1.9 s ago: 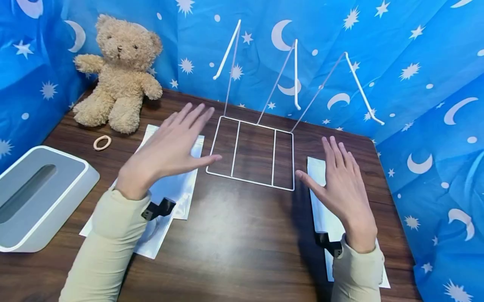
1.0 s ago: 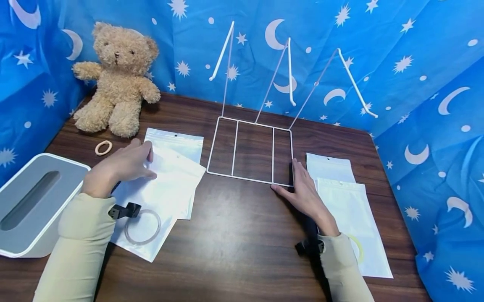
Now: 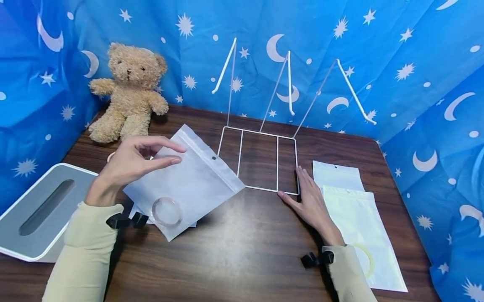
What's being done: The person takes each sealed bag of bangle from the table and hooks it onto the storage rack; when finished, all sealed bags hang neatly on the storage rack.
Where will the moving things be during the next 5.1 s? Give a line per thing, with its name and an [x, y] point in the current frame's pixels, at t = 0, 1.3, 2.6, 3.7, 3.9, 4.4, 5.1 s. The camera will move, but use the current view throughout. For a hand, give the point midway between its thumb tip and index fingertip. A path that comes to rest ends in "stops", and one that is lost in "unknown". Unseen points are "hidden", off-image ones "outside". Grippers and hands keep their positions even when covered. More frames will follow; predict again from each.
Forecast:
sealed bag with brownish bangle: [184, 182] [207, 134] [220, 112] [228, 92] [228, 91] [226, 90] [225, 84]
left hand: [183, 156] [182, 110] [200, 90] [212, 70] [213, 69] [212, 72] [177, 119]

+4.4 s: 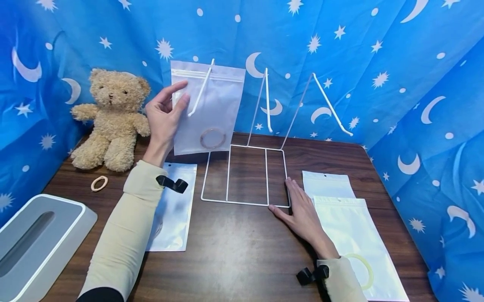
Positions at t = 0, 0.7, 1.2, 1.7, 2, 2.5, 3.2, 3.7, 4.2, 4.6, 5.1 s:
sealed bag with grayish-brown bangle: [174, 210] [174, 210] [156, 206] [159, 208] [156, 205] [184, 198] [252, 181] [264, 170] [264, 162] [261, 150] [261, 130]
left hand: [191, 91] [159, 138] [151, 183] [151, 186] [153, 184] [173, 186] [225, 167] [241, 154] [244, 145] [243, 132] [248, 113]

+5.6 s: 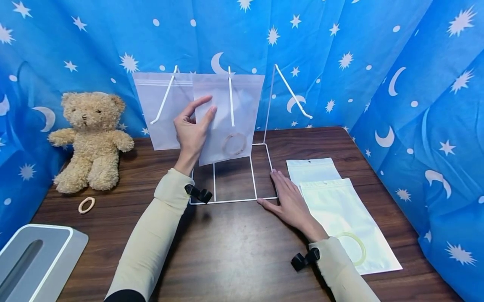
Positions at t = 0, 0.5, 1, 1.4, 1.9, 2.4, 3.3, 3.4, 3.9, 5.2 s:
sealed bag with yellow bangle: [346, 225] [346, 225] [346, 225] [346, 225] [346, 225] [346, 225] [341, 226] [341, 227] [337, 221] [324, 162]
left hand: [215, 103] [215, 102] [215, 107] [193, 141] [200, 182] stops

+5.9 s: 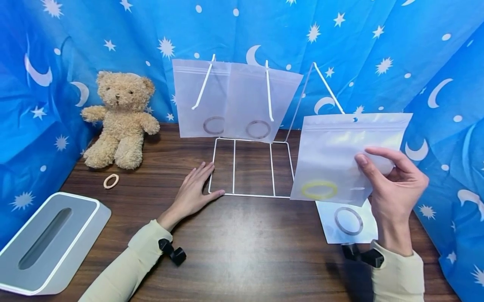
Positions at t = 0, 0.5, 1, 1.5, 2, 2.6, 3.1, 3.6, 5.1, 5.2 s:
sealed bag with yellow bangle: [346, 158] [336, 154] [319, 134] [309, 114] [305, 109] [308, 102] stops
sealed bag with gray-purple bangle: [346, 216] [346, 216] [346, 216] [346, 216] [346, 216] [346, 216] [339, 200] [339, 201] [295, 182] [288, 178]
right hand: [370, 153] [358, 145] [342, 125] [331, 104] [329, 104] [363, 136] [357, 183] [355, 189] [321, 176] [315, 173]

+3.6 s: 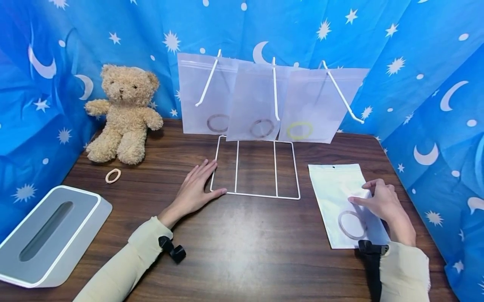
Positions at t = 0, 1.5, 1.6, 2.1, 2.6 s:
sealed bag with gray-purple bangle: [346, 206] [303, 192] [296, 186] [278, 177] hidden
right hand: [361, 193] [328, 180] [322, 176] [305, 165] unknown

